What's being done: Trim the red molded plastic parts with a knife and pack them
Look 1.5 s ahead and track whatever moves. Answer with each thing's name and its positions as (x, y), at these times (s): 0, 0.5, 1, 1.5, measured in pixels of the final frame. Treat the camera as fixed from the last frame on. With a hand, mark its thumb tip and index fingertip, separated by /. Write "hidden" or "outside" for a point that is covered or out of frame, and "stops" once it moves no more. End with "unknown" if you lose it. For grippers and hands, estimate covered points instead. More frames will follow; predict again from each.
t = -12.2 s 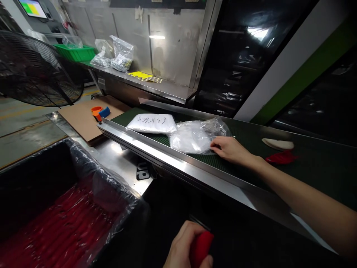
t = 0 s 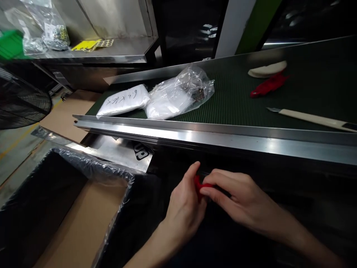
red molded plastic part: (201, 187) (216, 187) (220, 195) (229, 197)
left hand: (200, 192)/(195, 162) (196, 176)/(195, 180) (205, 192)/(211, 190) (222, 203)/(225, 204)
right hand: (208, 189)/(205, 193) (244, 223)/(236, 212) (245, 222)/(236, 216) (250, 223)/(244, 212)

